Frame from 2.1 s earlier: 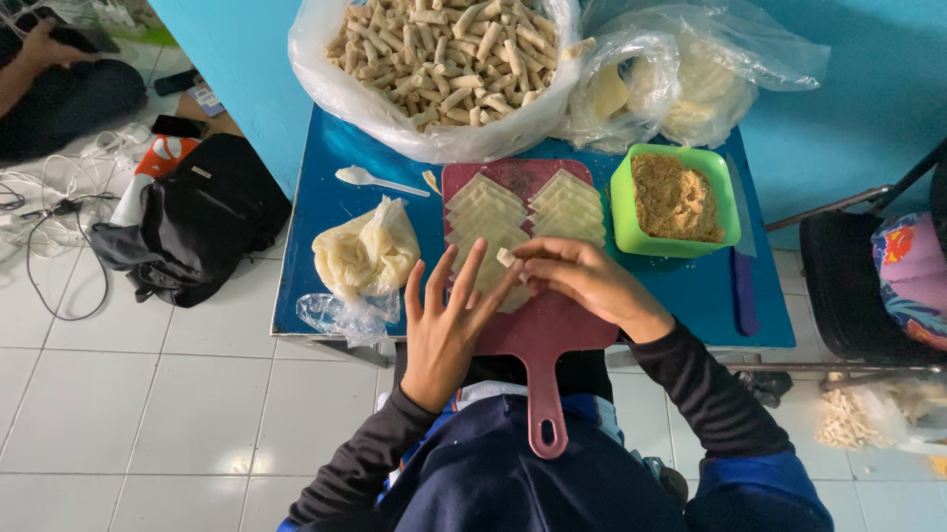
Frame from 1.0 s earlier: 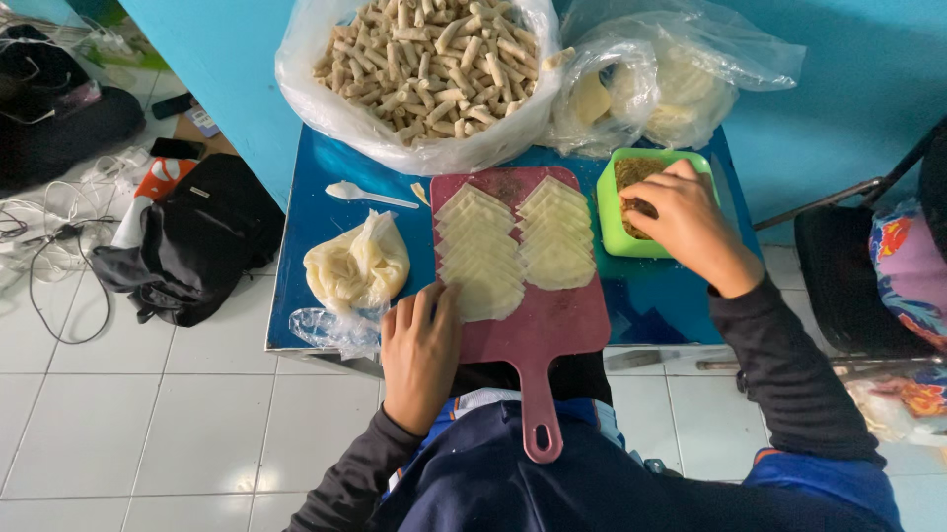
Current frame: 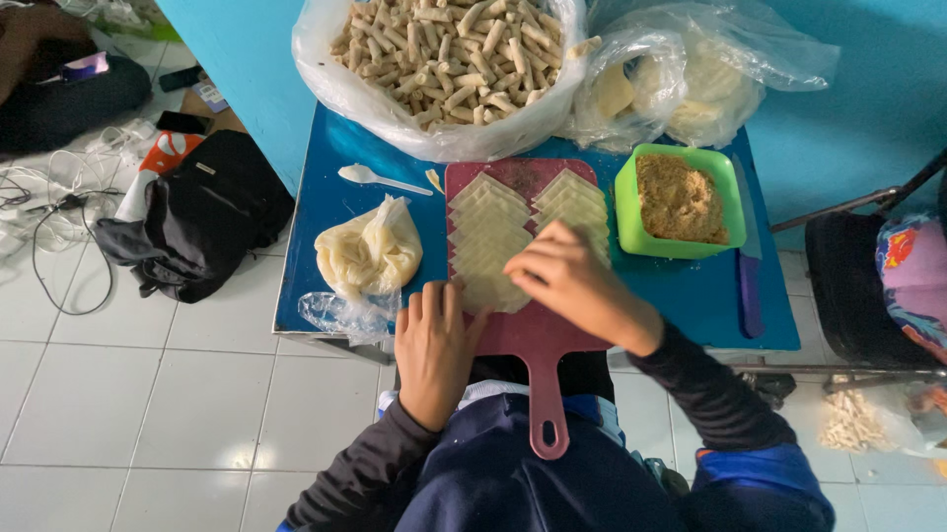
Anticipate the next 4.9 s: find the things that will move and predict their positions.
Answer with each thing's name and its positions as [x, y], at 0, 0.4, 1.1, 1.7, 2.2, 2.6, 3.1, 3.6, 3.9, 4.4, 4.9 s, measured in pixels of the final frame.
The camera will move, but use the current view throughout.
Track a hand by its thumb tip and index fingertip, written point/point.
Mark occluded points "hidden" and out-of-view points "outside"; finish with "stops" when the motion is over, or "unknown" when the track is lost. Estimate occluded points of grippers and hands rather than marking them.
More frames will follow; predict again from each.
thin pastry wrapper: [487, 282] [487, 282] [487, 282] [487, 282] [489, 290] [493, 289] [508, 292] [508, 290] [508, 291] [500, 291] [500, 288]
left hand: [486, 309]/[456, 288] [488, 306]/[455, 279] [477, 307]/[462, 287] [491, 309]/[463, 284] [472, 305]/[467, 282] [483, 302]/[479, 282] [492, 308]/[489, 285] [497, 303]/[492, 290] [497, 303]/[496, 281] [494, 304]/[487, 262] [496, 305]/[488, 263]
right hand: [517, 282]/[512, 272] [497, 302]/[495, 284] [507, 297]/[505, 286] [502, 296]/[502, 285] [508, 299]/[505, 289] [502, 298]/[509, 283] [528, 299]/[534, 286] [529, 295]/[529, 279] [528, 297]/[527, 272] [511, 298]/[509, 274] [515, 297]/[517, 281]

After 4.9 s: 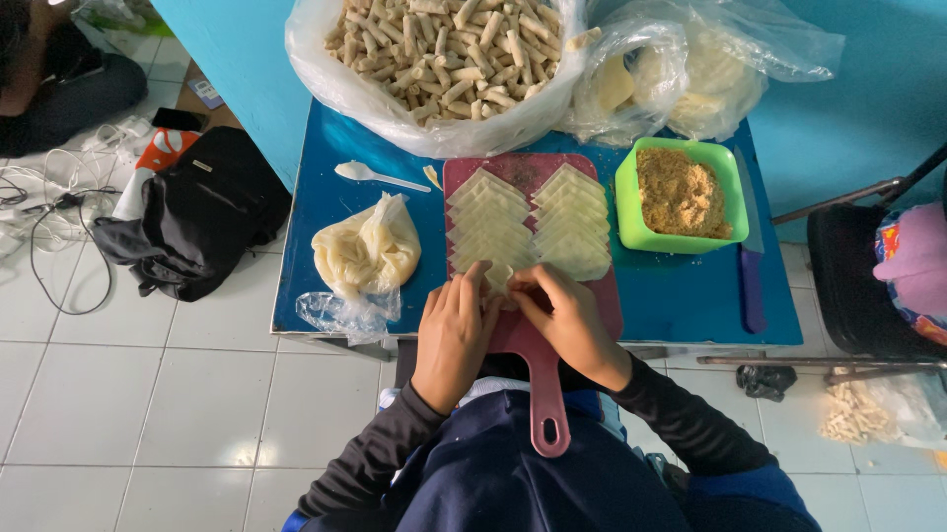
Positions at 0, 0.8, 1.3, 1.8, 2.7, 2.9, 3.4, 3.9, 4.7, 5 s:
thin pastry wrapper: [500, 285] [497, 299] [493, 293] [499, 288] [500, 290] [498, 288] [496, 287] [491, 270] [494, 263] [488, 248]
left hand: [496, 302]/[488, 260] [482, 320]/[476, 308] [488, 290]/[479, 283] [496, 294]/[483, 285] [472, 313]/[488, 280] [472, 311]/[486, 278] [485, 291]/[481, 281] [479, 279]/[483, 265] [471, 290]/[478, 254] [468, 285]/[474, 245]
right hand: [516, 293]/[517, 277] [520, 308]/[506, 294] [515, 308]/[503, 290] [513, 288]/[509, 276] [513, 298]/[506, 279] [510, 297]/[504, 279] [507, 287]/[505, 277] [511, 283]/[504, 272] [505, 270]/[500, 255] [511, 281]/[500, 262]

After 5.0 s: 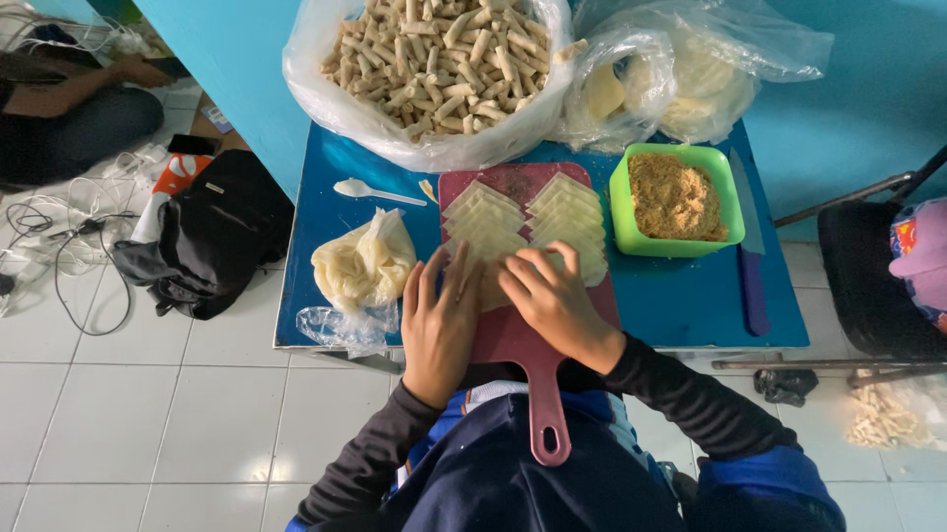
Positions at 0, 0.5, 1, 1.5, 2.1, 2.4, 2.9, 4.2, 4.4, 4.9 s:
thin pastry wrapper: [490, 259] [494, 228] [510, 132] hidden hidden hidden hidden hidden hidden hidden
left hand: [470, 296]/[475, 256] [468, 290]/[466, 240] [461, 300]/[477, 248] [462, 306]/[450, 266] [452, 305]/[440, 275] [460, 305]/[447, 282] [482, 302]/[452, 282] [461, 300]/[447, 288] [463, 298]/[448, 292] [465, 296]/[448, 298]
right hand: [514, 291]/[502, 272] [511, 244]/[508, 228] [541, 154]/[522, 130] [643, 220]/[643, 196] [652, 200]/[656, 197] [560, 237]/[563, 231] [491, 294]/[484, 280] [500, 284]/[504, 279] [523, 278]/[513, 267] [528, 287]/[534, 280]

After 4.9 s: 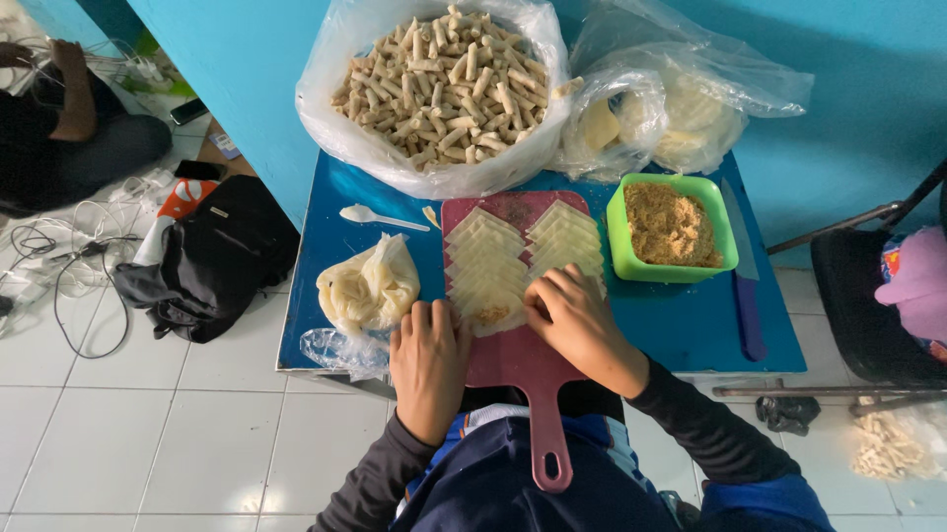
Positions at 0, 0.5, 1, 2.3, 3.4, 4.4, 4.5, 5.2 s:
thin pastry wrapper: [491, 309] [499, 308] [499, 312] [494, 312] [494, 305] [488, 291] [486, 285] [488, 260]
left hand: [465, 320]/[448, 322] [493, 320]/[478, 301] [494, 323]/[486, 297] [491, 325]/[473, 310] [474, 318]/[481, 299] [470, 308]/[473, 291] [465, 306]/[468, 284] [472, 318]/[466, 292]
right hand: [527, 312]/[533, 305] [529, 310]/[534, 304] [514, 316]/[514, 299] [504, 312]/[503, 303] [509, 311]/[507, 299] [503, 306]/[499, 291] [506, 305]/[497, 288] [503, 268]/[502, 255]

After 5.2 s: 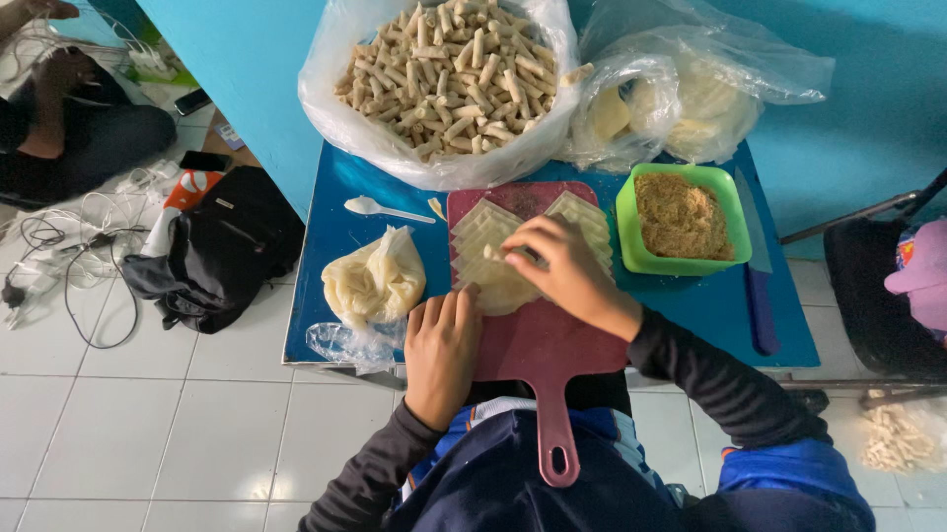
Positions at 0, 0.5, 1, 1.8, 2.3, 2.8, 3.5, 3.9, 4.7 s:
thin pastry wrapper: [494, 253] [509, 260] [521, 268] hidden hidden hidden hidden hidden hidden
left hand: [478, 310]/[472, 284] [483, 314]/[520, 275] [463, 322]/[479, 283] [466, 324]/[473, 289] [462, 325]/[469, 292] [462, 311]/[454, 286] [491, 309]/[455, 295] [478, 315]/[450, 301] [476, 308]/[466, 303]
right hand: [510, 259]/[508, 247] [541, 258]/[516, 261] [539, 271]/[529, 272] [665, 222]/[665, 214] [650, 243]/[653, 236] [676, 223]/[683, 219] [496, 305]/[492, 290] [493, 304]/[493, 293] [503, 298]/[504, 289]

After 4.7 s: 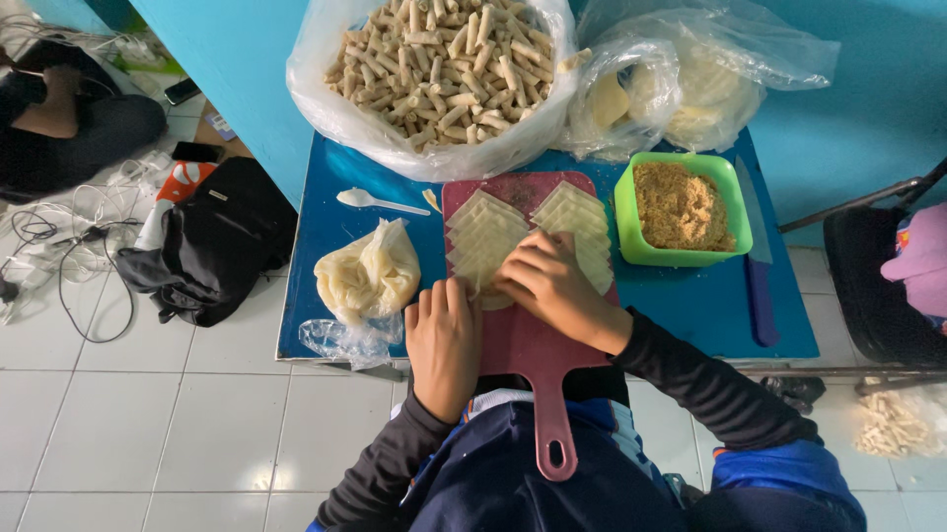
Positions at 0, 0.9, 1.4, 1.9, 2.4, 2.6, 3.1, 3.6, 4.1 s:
thin pastry wrapper: [485, 284] [505, 285] [497, 288] [496, 288] [496, 295] [495, 295] [500, 287] [499, 284] [498, 275]
left hand: [474, 300]/[464, 295] [491, 297]/[486, 274] [490, 296]/[484, 270] [489, 295]/[481, 279] [480, 317]/[487, 297] [487, 294]/[477, 288] [485, 289]/[483, 281] [487, 299]/[478, 288] [474, 296]/[485, 266]
right hand: [501, 290]/[501, 280] [530, 291]/[532, 281] [511, 290]/[511, 274] [513, 295]/[507, 279] [514, 305]/[504, 287] [510, 325]/[507, 295] [507, 290]/[504, 279] [509, 296]/[507, 280] [511, 284]/[505, 271]

